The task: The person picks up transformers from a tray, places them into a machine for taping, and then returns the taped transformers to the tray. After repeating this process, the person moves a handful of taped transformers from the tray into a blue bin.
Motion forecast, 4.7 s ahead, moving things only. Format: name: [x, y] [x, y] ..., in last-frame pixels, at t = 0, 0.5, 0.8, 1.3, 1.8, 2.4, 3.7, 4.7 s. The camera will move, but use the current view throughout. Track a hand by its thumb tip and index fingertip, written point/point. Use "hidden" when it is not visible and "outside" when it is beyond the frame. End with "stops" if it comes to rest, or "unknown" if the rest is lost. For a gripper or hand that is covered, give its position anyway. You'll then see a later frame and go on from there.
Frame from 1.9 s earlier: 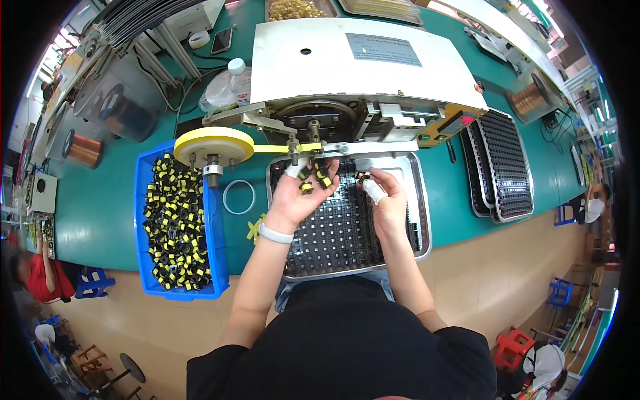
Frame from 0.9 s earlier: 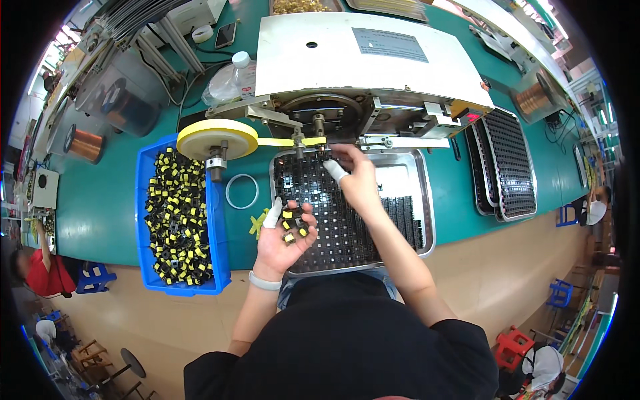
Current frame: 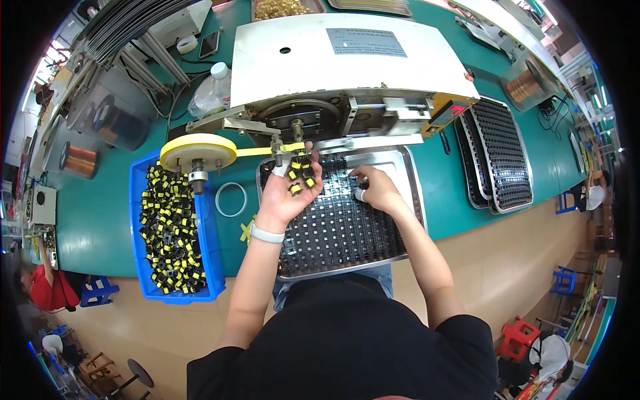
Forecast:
handful of yellow-taped transformers: [301, 175] [302, 181] [290, 206] [281, 224] [277, 226] [270, 227] [304, 178] [265, 233]
handful of black untaped transformers: [362, 181] [362, 173] [360, 176] [307, 165] [306, 162] [312, 181] [340, 194] [311, 161]
left hand: [289, 154]/[307, 148] [294, 163]/[308, 156] [285, 191]/[296, 184] [273, 209]/[285, 201] [270, 211]/[281, 202] [262, 211]/[274, 201] [289, 157]/[310, 152] [250, 213]/[260, 214]
right hand: [361, 191]/[355, 175] [362, 185]/[362, 161] [357, 187]/[355, 161] [311, 181]/[303, 156] [308, 167]/[304, 151] [307, 184]/[308, 169] [338, 186]/[341, 180] [298, 161]/[311, 156]

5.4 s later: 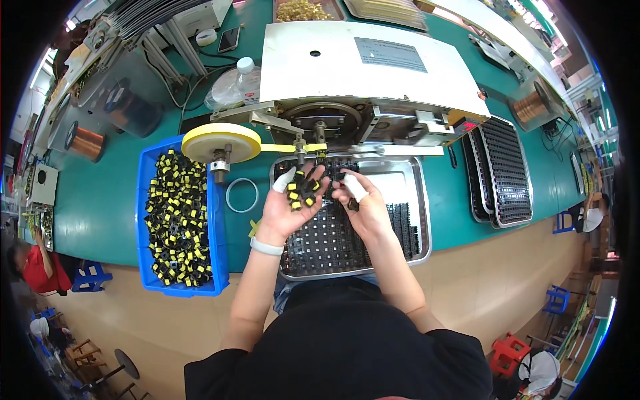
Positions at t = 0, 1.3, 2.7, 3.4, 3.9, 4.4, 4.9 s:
handful of yellow-taped transformers: [302, 191] [275, 215] [305, 204] hidden hidden hidden hidden
handful of black untaped transformers: [347, 190] [328, 164] [355, 186] [324, 161] hidden hidden hidden
small black transformer: hidden hidden hidden hidden [312, 179] [340, 184] [327, 162]
left hand: [291, 172]/[310, 163] [259, 197]/[281, 185] [294, 182]/[310, 182] [158, 203]/[161, 187] [229, 238]/[238, 229] [303, 165]/[315, 160] [291, 198]/[300, 190]
right hand: [349, 178]/[341, 174] [324, 170]/[331, 161] [354, 192]/[354, 179] [327, 164]/[328, 161] [306, 187]/[311, 170] [335, 193]/[338, 181] [327, 172]/[332, 162]

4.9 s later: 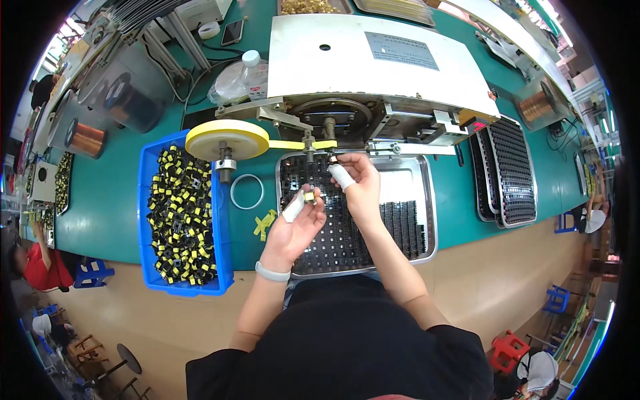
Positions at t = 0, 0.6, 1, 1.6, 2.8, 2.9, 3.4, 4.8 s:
handful of yellow-taped transformers: [310, 196] [284, 203] [302, 184] [328, 171] [302, 210] [299, 212] [305, 187] [265, 224]
handful of black untaped transformers: hidden hidden hidden [371, 167] [328, 156] [330, 169] [348, 189] [328, 170]
left hand: [296, 195]/[306, 187] [274, 201]/[283, 190] [293, 172]/[308, 166] [319, 159]/[337, 157] [294, 203]/[311, 195] [289, 205]/[306, 196] [290, 174]/[311, 169] [256, 211]/[264, 211]
right hand: [334, 169]/[339, 159] [345, 174]/[351, 155] [366, 174]/[365, 166] [370, 175]/[374, 159] [329, 171]/[329, 154] [328, 174]/[332, 157] [355, 181]/[342, 173] [319, 175]/[323, 166]

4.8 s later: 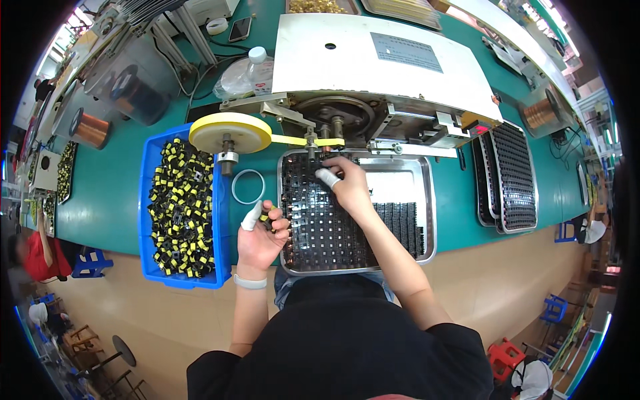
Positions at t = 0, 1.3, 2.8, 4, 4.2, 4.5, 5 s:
handful of yellow-taped transformers: [266, 219] [278, 214] [332, 186] [289, 221] [290, 207] [318, 176] [324, 196]
handful of black untaped transformers: [331, 168] [334, 161] [361, 181] hidden hidden hidden hidden
small black transformer: hidden hidden hidden hidden [369, 193] [371, 192] [361, 174]
left hand: [257, 206]/[265, 206] [264, 203]/[283, 191] [315, 171]/[333, 174] [270, 205]/[284, 211] [275, 191]/[289, 192] [304, 160]/[322, 156] [313, 176]/[328, 176]
right hand: [321, 173]/[326, 164] [343, 160]/[332, 158] [355, 186]/[365, 178] [323, 174]/[344, 157] [374, 191]/[382, 175] [371, 200]/[370, 188] [361, 184]/[361, 169]

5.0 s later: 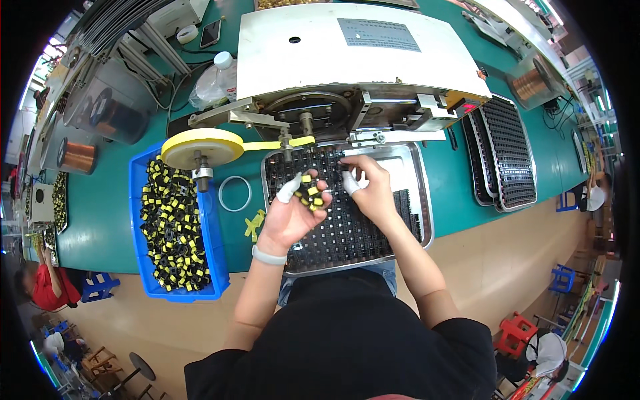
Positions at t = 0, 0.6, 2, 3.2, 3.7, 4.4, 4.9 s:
handful of yellow-taped transformers: [310, 194] [290, 215] [287, 208] [307, 170] [307, 201] hidden hidden
small black transformer: [347, 167] [313, 149] hidden hidden hidden hidden hidden
handful of black untaped transformers: hidden hidden hidden hidden [351, 158] [315, 160] [314, 159]
left hand: [297, 175]/[312, 174] [273, 204]/[288, 189] [275, 194]/[290, 182] [294, 153]/[311, 145] [294, 181]/[311, 177] [128, 251]/[133, 212] [255, 215]/[264, 192]
right hand: [349, 177]/[346, 162] [323, 160]/[318, 145] [320, 163]/[318, 155] [354, 167]/[351, 151] [351, 164]/[354, 148] [314, 171]/[318, 153] [311, 168]/[317, 149]

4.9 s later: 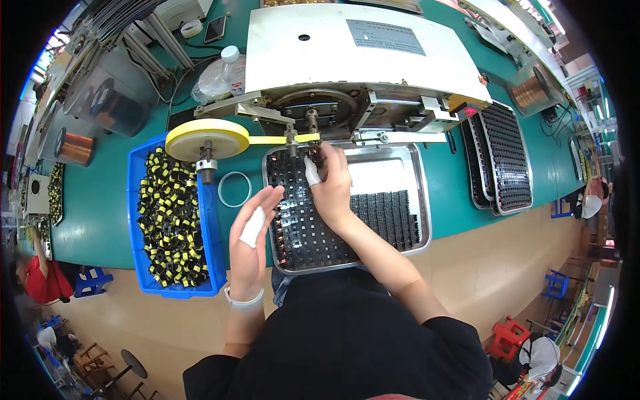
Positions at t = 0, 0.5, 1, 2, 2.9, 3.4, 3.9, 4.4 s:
handful of yellow-taped transformers: hidden hidden [316, 152] [280, 191] [315, 173] [276, 210] [286, 204] [319, 164]
handful of black untaped transformers: [316, 157] [338, 181] [344, 165] [319, 155] [342, 164] [316, 146] hidden hidden
left hand: [257, 211]/[267, 188] [281, 178]/[295, 166] [303, 159]/[318, 154] [271, 188]/[281, 178] [305, 163]/[322, 161] [266, 200]/[279, 195] [271, 195]/[291, 184] [299, 147]/[319, 146]
right hand: [313, 166]/[320, 147] [343, 169]/[325, 165] [335, 170]/[344, 160] [308, 163]/[320, 148] [339, 173]/[349, 168] [315, 156]/[322, 149] [326, 171]/[317, 170] [346, 184]/[345, 171]

